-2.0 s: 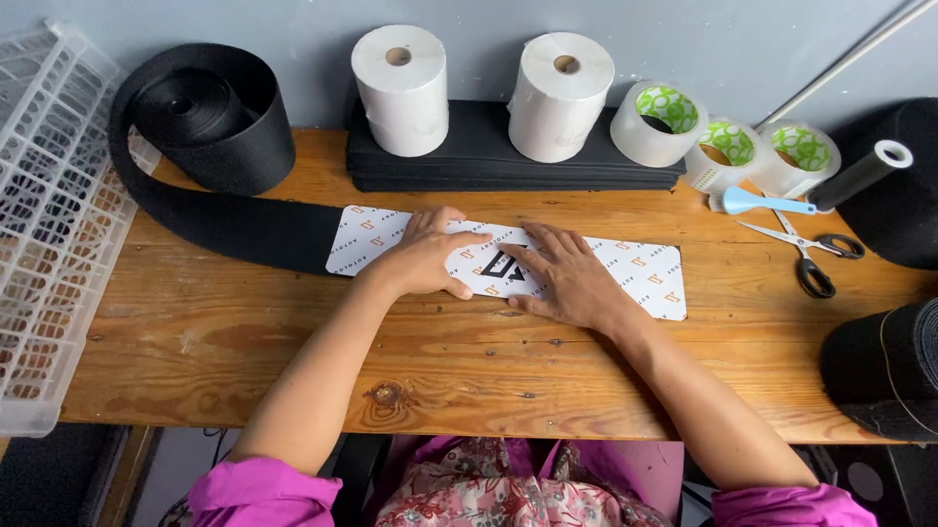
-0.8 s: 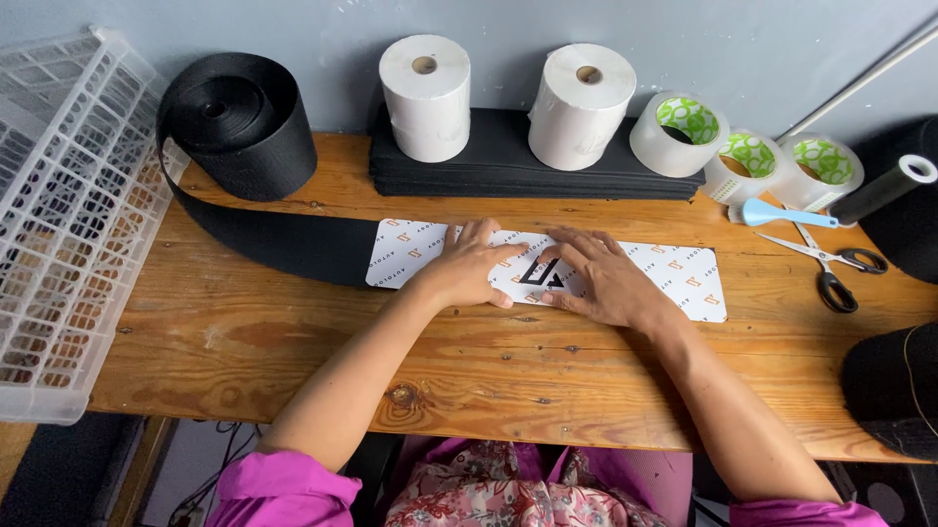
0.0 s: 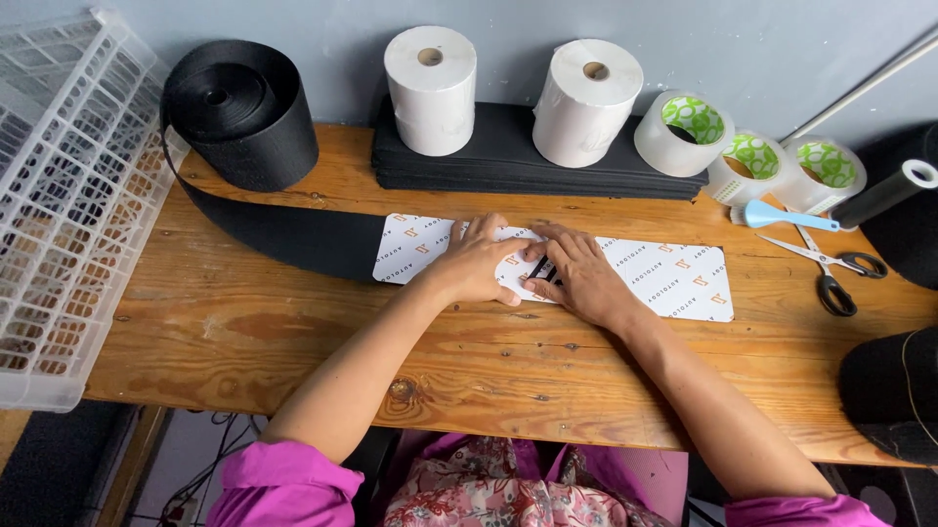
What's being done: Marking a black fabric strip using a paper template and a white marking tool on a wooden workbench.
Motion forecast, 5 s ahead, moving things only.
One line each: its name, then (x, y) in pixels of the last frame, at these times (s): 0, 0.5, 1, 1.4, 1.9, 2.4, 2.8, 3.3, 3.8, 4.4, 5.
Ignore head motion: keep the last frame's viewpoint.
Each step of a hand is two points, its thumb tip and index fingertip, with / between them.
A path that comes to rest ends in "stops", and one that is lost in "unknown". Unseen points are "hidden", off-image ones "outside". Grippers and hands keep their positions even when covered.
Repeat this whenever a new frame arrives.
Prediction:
white printed template with black back: (551, 269) (552, 266) (555, 268) (605, 273) (680, 281) (684, 282) stops
black fabric strip with its roll: (308, 242) (292, 233) (310, 248) (326, 245) (377, 256) (408, 269) (392, 252) (381, 251) (380, 252) (363, 252) (359, 252)
left hand: (519, 307)/(526, 246) (391, 216)/(393, 196) (374, 228)/(376, 218) (421, 236)/(423, 230) (492, 244)/(494, 239) (430, 233)/(427, 215) (281, 196)/(286, 175) (234, 138)/(261, 134) (312, 100)/(298, 65) (501, 241)/(501, 223) (507, 241)/(504, 234)
right hand: (522, 286)/(532, 257) (522, 285)/(532, 257) (528, 285)/(537, 259) (580, 293)/(587, 267) (657, 303)/(655, 284) (661, 302)/(658, 286) (665, 302)/(661, 291) (668, 302)/(660, 289) (666, 304)/(657, 290) (660, 302)/(659, 288) (659, 301)/(659, 287)

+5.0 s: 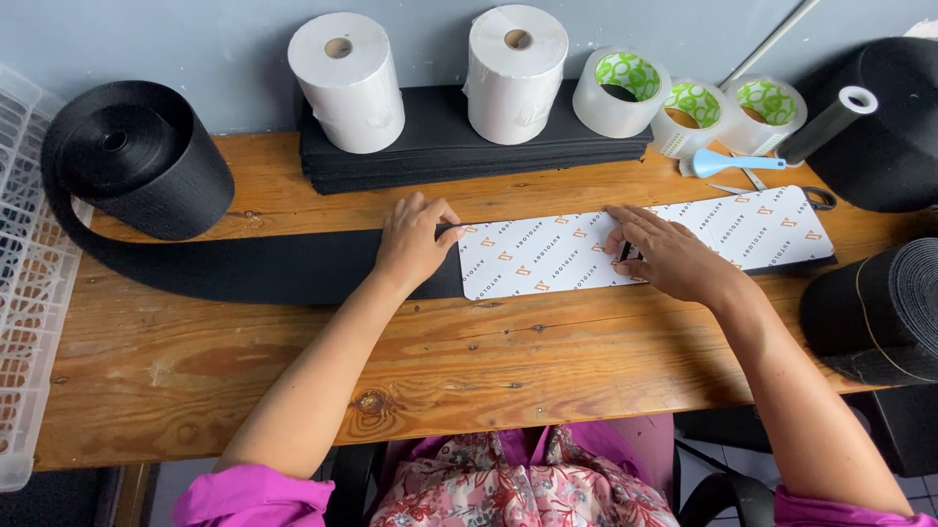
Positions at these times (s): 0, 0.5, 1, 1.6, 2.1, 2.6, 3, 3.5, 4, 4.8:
white printed template with black back: (645, 244) (644, 245) (643, 245) (641, 247) (639, 246) (638, 246) (625, 250) (557, 264) (530, 259) (521, 262)
black fabric strip with its roll: (300, 269) (300, 270) (300, 272) (301, 272) (299, 278) (299, 279) (287, 277) (246, 263) (237, 253) (283, 256)
left hand: (456, 231)/(452, 224) (462, 235)/(451, 225) (485, 300)/(455, 230) (478, 266)/(453, 225) (463, 230)/(453, 229) (462, 237)/(458, 232) (449, 240)/(448, 231) (386, 240)/(382, 234) (362, 230)/(360, 225) (524, 308)/(525, 246)
right hand: (617, 268)/(615, 253) (619, 267)/(616, 252) (617, 270)/(617, 252) (616, 269)/(616, 252) (617, 268)/(616, 254) (620, 269)/(616, 254) (605, 270)/(602, 255) (538, 282)/(541, 262) (650, 257)/(651, 230) (677, 253)/(669, 226)

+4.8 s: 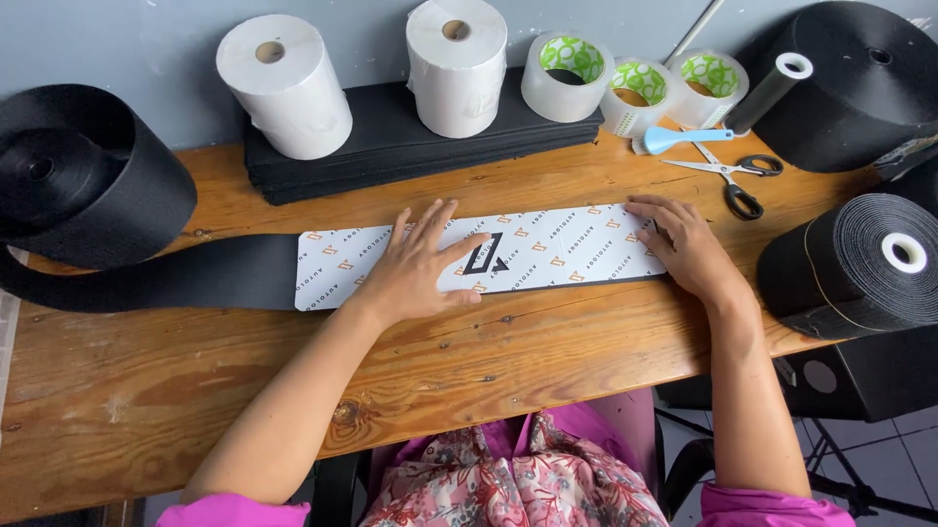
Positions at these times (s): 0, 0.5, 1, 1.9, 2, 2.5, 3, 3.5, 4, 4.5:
right hand: (636, 231)/(625, 205) (647, 226)/(645, 220) (678, 211)/(668, 193) (654, 219)/(651, 233) (655, 219)/(652, 233) (657, 213)/(657, 229) (657, 216)/(656, 224) (660, 218)/(661, 220) (658, 221)/(661, 220) (653, 224)/(667, 222)

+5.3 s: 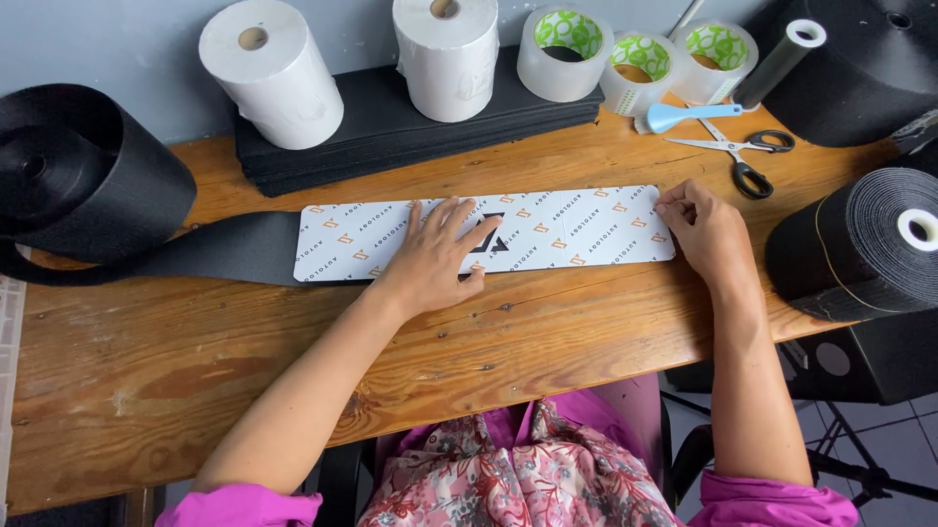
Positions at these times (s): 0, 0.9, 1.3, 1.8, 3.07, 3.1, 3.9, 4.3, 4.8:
white printed template with black back: (484, 234) (481, 234) (481, 235) (483, 233) (486, 230) (486, 229) (460, 194) (455, 199) (479, 229)
black fabric strip with its roll: (242, 247) (240, 249) (240, 248) (240, 248) (243, 268) (243, 269) (264, 284) (250, 282) (255, 283)
left hand: (478, 275)/(497, 220) (508, 270)/(502, 226) (503, 268)/(502, 224) (505, 267)/(502, 223) (501, 251)/(490, 229) (500, 248)/(488, 232) (466, 194)/(448, 199) (467, 146)/(469, 156) (478, 192)/(480, 180)
right hand: (665, 213)/(665, 201) (662, 212)/(663, 205) (663, 211)/(664, 204) (664, 211)/(664, 204) (681, 194)/(676, 189) (682, 193)/(676, 189) (663, 213)/(655, 201) stops

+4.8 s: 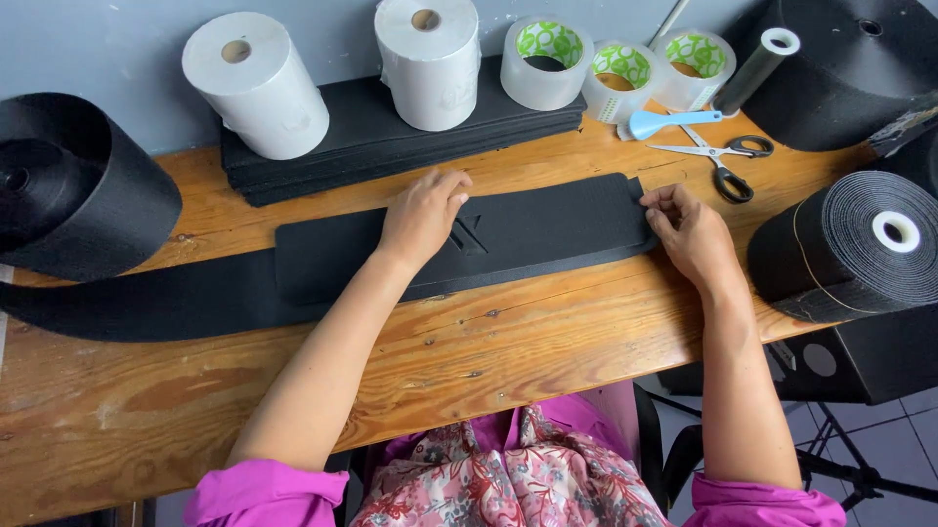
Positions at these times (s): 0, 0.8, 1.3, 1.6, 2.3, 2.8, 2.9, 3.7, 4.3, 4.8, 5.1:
black fabric strip with its roll: (242, 291) (244, 291) (247, 292) (248, 291) (245, 290) (246, 290) (246, 291) (247, 292) (245, 292) (243, 270) (242, 271)
left hand: (464, 198)/(466, 186) (517, 273)/(511, 208) (523, 273)/(521, 225) (524, 274)/(522, 225) (522, 278)/(520, 229) (523, 277)/(521, 228) (523, 276)/(521, 228) (524, 278)/(522, 228) (521, 277)/(520, 228) (516, 267)/(518, 222) (518, 267)/(518, 223)
right hand: (649, 218)/(645, 203) (652, 212)/(652, 203) (660, 209)/(654, 197) (659, 207)/(654, 196) (678, 202)/(672, 190) (659, 215)/(664, 191) (659, 216)/(667, 189) (658, 216)/(665, 193) (657, 213)/(666, 192) stops

